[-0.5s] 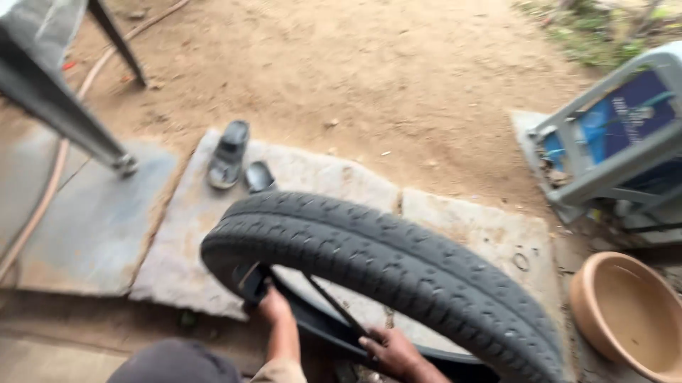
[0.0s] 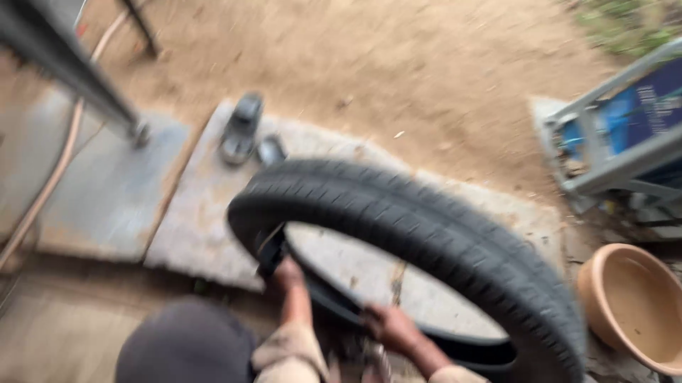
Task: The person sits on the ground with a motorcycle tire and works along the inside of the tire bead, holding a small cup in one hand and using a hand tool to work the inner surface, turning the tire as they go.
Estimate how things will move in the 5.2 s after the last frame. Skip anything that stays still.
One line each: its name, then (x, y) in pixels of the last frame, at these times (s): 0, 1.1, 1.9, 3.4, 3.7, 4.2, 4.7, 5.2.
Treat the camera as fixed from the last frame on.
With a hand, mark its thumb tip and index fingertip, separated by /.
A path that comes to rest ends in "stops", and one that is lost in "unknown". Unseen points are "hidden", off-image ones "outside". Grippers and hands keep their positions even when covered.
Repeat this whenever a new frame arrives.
black motorcycle tire: (416, 229) (428, 201) (425, 211) (407, 227) (406, 232) (400, 238) (401, 238) (402, 230)
left hand: (282, 252)/(272, 260) (282, 252)/(266, 265) (298, 254)/(270, 260) (302, 264)/(267, 266) stops
right hand: (363, 321)/(361, 311) (351, 310)/(355, 306) stops

